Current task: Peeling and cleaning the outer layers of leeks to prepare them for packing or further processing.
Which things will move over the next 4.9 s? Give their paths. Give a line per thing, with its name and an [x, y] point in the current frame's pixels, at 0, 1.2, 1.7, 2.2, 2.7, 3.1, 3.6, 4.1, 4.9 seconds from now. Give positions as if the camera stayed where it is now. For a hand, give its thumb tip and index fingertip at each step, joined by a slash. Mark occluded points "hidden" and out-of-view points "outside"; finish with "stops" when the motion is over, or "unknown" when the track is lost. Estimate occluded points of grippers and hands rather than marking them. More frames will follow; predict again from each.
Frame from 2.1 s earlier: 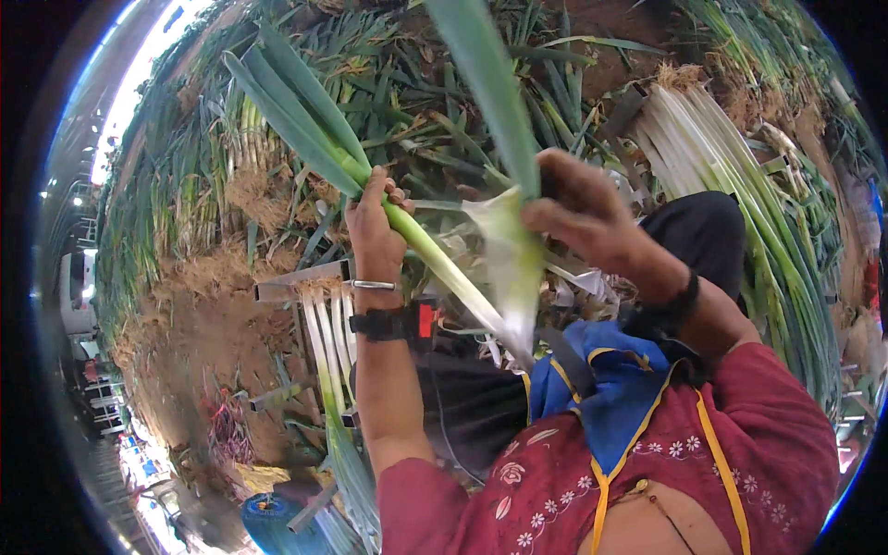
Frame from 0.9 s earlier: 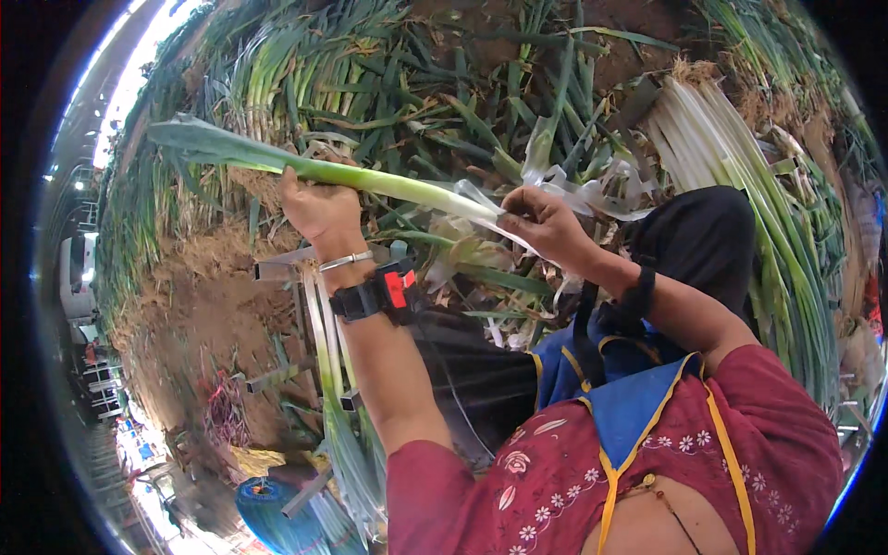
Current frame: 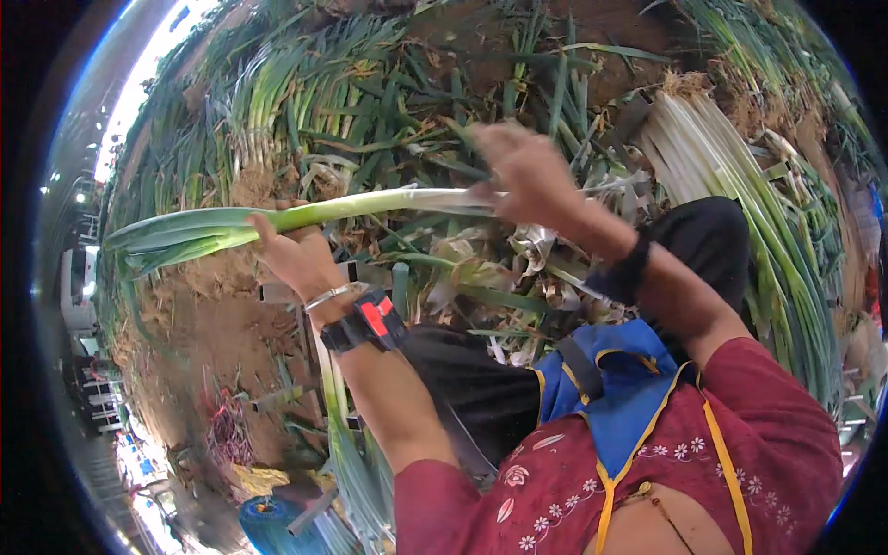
thick leek: [361, 204] [391, 209] [375, 204] [383, 211] [381, 207] [371, 210] [368, 222] [374, 222] [367, 225]
left hand: [253, 216]/[261, 212] [245, 236]/[258, 232] [252, 242]/[273, 236] [261, 227]/[276, 227] [250, 227]/[268, 226] [237, 240]/[250, 239] [255, 218]/[270, 219] [262, 209]/[280, 207] [205, 312]/[220, 278]
right hand: [474, 189]/[478, 129] [613, 164]/[616, 158] [504, 170]/[499, 140] [497, 178]/[501, 174] [517, 135]/[516, 135] [637, 108]/[626, 109] [492, 199]/[491, 196] [503, 197]/[508, 195] [512, 195]/[500, 163]

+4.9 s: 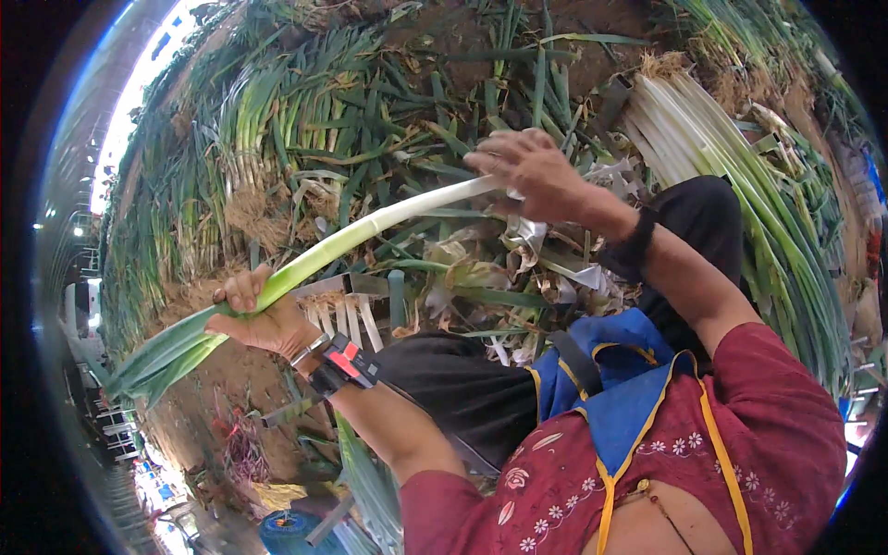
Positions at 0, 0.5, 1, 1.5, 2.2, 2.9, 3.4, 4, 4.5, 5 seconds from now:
thick leek: [352, 236] [364, 253] [365, 243] [360, 240] [367, 238] [367, 221] [388, 211] [359, 225] [358, 235] [363, 235]
left hand: [206, 332]/[218, 299] [242, 271]/[262, 271] [276, 271]/[274, 261] [280, 258]/[279, 251] [268, 249]/[280, 249] [270, 253]/[282, 250] [293, 214]/[312, 211] [219, 297]/[240, 289] [213, 305]/[230, 284] [217, 299]/[232, 269]
right hand: [495, 193]/[480, 162] [519, 206]/[512, 187] [527, 192]/[529, 173] [532, 200]/[538, 187] [537, 198]/[541, 187] [578, 97]/[581, 80] [444, 200]/[431, 179] [585, 148]/[580, 138] [514, 162]/[513, 150] [524, 165]/[528, 159]

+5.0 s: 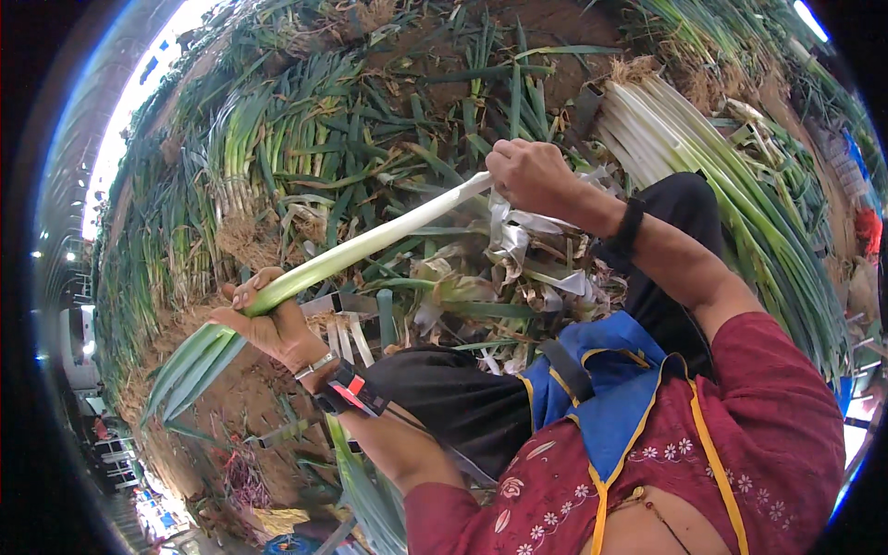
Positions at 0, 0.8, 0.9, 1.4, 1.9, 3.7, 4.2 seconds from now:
thick leek: [347, 254] [355, 241] [342, 250] [323, 270] [310, 255] [360, 427] hidden
left hand: [211, 319]/[224, 291] [210, 336]/[217, 303] [212, 331]/[221, 303] [225, 321]/[237, 298] [240, 281]/[248, 261] [370, 458]/[348, 451] [265, 267]/[274, 252]
right hand: [498, 179]/[501, 173] [525, 148]/[516, 123] [507, 161]/[501, 137] [516, 175]/[509, 171] [464, 168]/[444, 132] [539, 196]/[541, 192] [538, 161]/[544, 154]

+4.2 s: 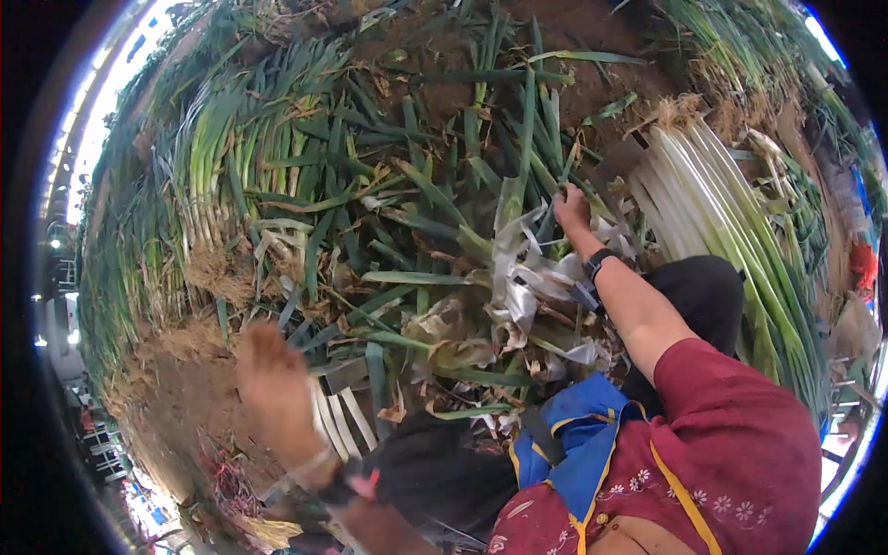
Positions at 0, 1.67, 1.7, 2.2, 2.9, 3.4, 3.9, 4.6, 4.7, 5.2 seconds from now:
slender leek: hidden [492, 185] [495, 185] [538, 204] [426, 301] [416, 326] [461, 360] [396, 357] [374, 352] [329, 361]
left hand: [243, 354]/[249, 331] [520, 224]/[515, 231] [530, 233]/[523, 239] [551, 328]/[542, 329] [417, 332]/[395, 290] [387, 337]/[374, 311] [422, 335]/[411, 317] [266, 298]/[308, 283] [231, 309]/[264, 294] [190, 372]/[215, 361]
right hand: [554, 194]/[561, 184] [492, 141]/[475, 154] [495, 142]/[473, 153] [527, 170]/[516, 171] [484, 339]/[461, 293] [447, 357]/[421, 325] [455, 344]/[433, 324] [444, 324]/[432, 314] [464, 349]/[448, 331] [563, 296]/[560, 285]

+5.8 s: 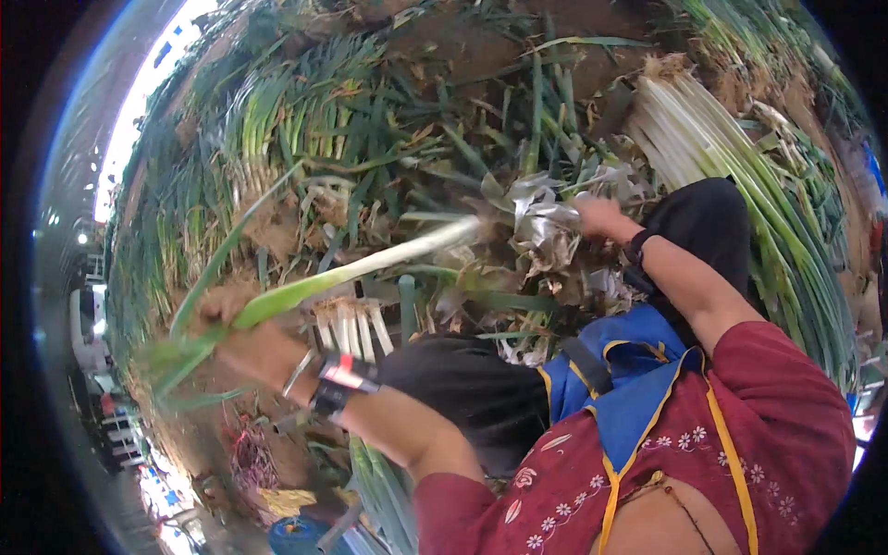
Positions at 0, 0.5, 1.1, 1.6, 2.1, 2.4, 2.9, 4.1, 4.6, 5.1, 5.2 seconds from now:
slender leek: [333, 277] [417, 204] [451, 212] [436, 241] [453, 250] [456, 271] [378, 268] [370, 257] [381, 225] [359, 230] [352, 232]
left hand: [201, 316]/[212, 312] [356, 176]/[365, 166] [419, 183]/[433, 183] [400, 200]/[407, 196] [399, 195]/[413, 194] [371, 197]/[385, 200] [274, 244]/[290, 240] [262, 243]/[279, 236] [303, 202]/[310, 186] [292, 214]/[301, 203] [293, 216]/[303, 213]
right hand: [581, 222]/[573, 203] [441, 231]/[426, 192] [448, 218]/[448, 198] [451, 263]/[438, 232] [477, 270]/[467, 251] [491, 259]/[476, 253] [589, 192]/[570, 198] [478, 281]/[482, 258] [473, 265]/[478, 254] [477, 268]/[481, 248] [480, 264]/[486, 249]

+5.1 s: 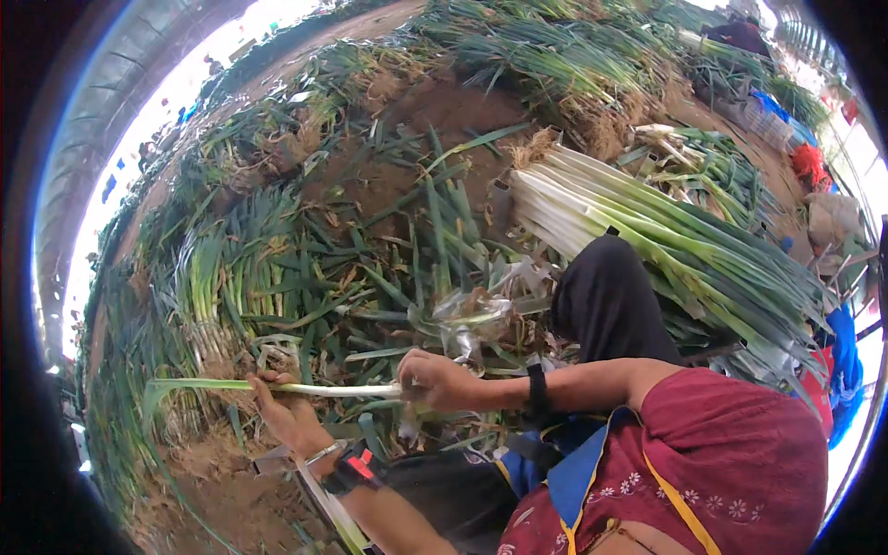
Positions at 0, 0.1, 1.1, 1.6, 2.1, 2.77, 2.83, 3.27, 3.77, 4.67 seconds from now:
slender leek: [305, 388] [300, 392] [316, 388] [322, 400] [318, 400] [320, 402] [321, 402] [317, 399] [322, 396] [705, 69]
left hand: [250, 381]/[255, 371] [251, 383]/[259, 380] [262, 370]/[265, 367] [245, 389]/[254, 387] [245, 390]/[253, 389] [239, 397]/[249, 395] [238, 400]/[249, 398] [240, 395]/[248, 393] [268, 387]/[264, 385] [295, 363]/[255, 308]
right hand: [408, 397]/[406, 381] [409, 394]/[408, 382] [412, 391]/[408, 380] [431, 378]/[438, 381] [445, 389]/[431, 375] [449, 381]/[441, 373] [458, 363]/[452, 356] [431, 376]/[425, 366] [441, 333]/[425, 310] [708, 63]/[704, 64]

